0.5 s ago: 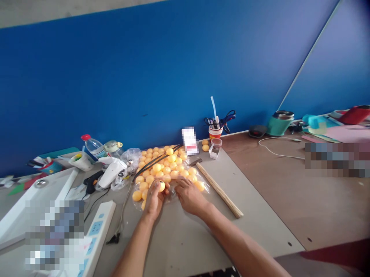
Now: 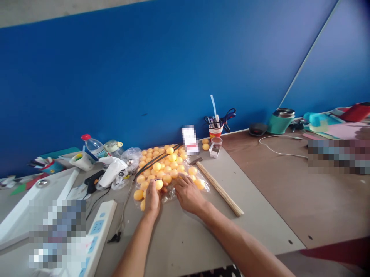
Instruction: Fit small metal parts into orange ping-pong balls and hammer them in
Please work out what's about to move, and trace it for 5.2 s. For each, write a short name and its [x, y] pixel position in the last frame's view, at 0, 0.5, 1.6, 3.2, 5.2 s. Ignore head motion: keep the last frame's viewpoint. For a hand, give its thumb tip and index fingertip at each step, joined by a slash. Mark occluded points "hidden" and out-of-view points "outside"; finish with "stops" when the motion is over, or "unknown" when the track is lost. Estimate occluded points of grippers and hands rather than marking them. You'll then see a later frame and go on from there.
orange ping-pong ball: [158, 185] [157, 185] [130, 220] [130, 220] hidden
clear plastic bag of orange balls: [167, 172] [167, 172] [167, 172] [155, 173] [166, 173]
left hand: [153, 178]/[161, 181] [156, 180]/[158, 179] [162, 190]/[168, 181] [164, 188]/[169, 186] unknown
right hand: [177, 191]/[174, 191] [172, 200]/[169, 196] [173, 200]/[170, 191] [157, 169]/[155, 162] [145, 193]/[143, 194]

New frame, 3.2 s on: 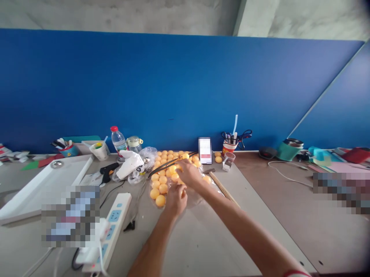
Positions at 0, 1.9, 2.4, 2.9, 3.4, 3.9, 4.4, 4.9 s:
clear plastic bag of orange balls: [172, 174] [181, 176] stops
right hand: [178, 170]/[175, 163] [161, 191]/[158, 191] [162, 184]/[160, 184] [192, 196]/[185, 190] [210, 197]/[205, 189] [209, 198]/[206, 188] [210, 198]/[207, 186] [211, 198]/[211, 185]

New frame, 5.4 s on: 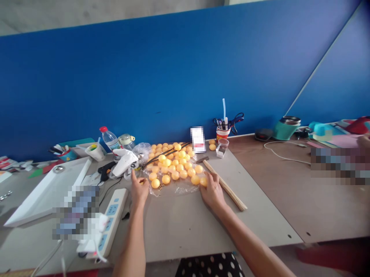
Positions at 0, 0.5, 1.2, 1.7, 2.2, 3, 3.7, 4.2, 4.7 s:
left hand: [146, 180]/[136, 170] [149, 180]/[144, 170] [153, 178]/[153, 179] [155, 173]/[156, 174] [155, 173]/[156, 174] stops
right hand: [203, 185]/[203, 172] [202, 182]/[199, 177] [192, 175]/[191, 169] [186, 171]/[186, 166] [167, 186]/[166, 173] [168, 178]/[164, 168] [173, 175]/[169, 171] [166, 162]/[162, 155] [166, 143]/[166, 139]

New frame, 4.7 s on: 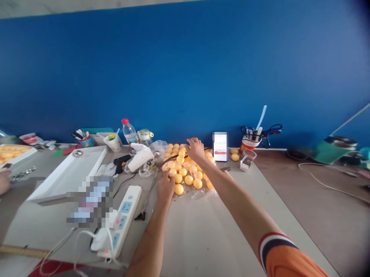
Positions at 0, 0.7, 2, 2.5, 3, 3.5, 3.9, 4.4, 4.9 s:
clear plastic bag of orange balls: [187, 170] [191, 167] [192, 166] [187, 167] [191, 166] [192, 165] [187, 164] [190, 165] [193, 165]
orange ping-pong ball: hidden hidden hidden [174, 173] [174, 173] [174, 182] [187, 189] [181, 186] [197, 193]
left hand: [169, 177]/[170, 175] [170, 176]/[171, 177] [170, 175]/[171, 177] [169, 176]/[171, 176] [169, 174]/[169, 173] [178, 178]/[178, 175] [191, 185]/[194, 184] [187, 180]/[189, 181] [190, 180]/[203, 183]
right hand: [187, 145]/[187, 140] [180, 190]/[175, 184] [178, 181]/[176, 178] [188, 161]/[184, 153] [193, 189]/[188, 189] [201, 186]/[196, 180] [197, 169]/[195, 158] [203, 184]/[199, 182] [198, 207]/[197, 189]

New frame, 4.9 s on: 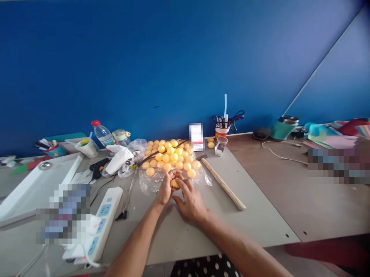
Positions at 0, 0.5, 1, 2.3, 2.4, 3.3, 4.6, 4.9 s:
orange ping-pong ball: [175, 183] [182, 180] [170, 175] [175, 177] [174, 177] [170, 175] [177, 179] [177, 178]
left hand: [165, 172]/[180, 173] [183, 178]/[185, 174] [166, 169]/[171, 168] [178, 183]/[177, 173] [178, 182]/[177, 173] [175, 178]/[172, 170] [182, 182]/[180, 173] [182, 181]/[179, 173]
right hand: [176, 196]/[174, 180] [183, 186]/[181, 173] [186, 182]/[181, 183] [186, 184]/[182, 186] [186, 184]/[182, 186] [188, 185]/[185, 184] [184, 174]/[183, 176] [185, 175]/[183, 174]

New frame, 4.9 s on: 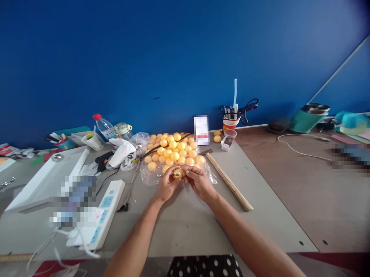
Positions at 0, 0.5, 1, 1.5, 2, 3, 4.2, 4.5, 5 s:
right hand: [185, 171]/[183, 170] [183, 174]/[185, 175] stops

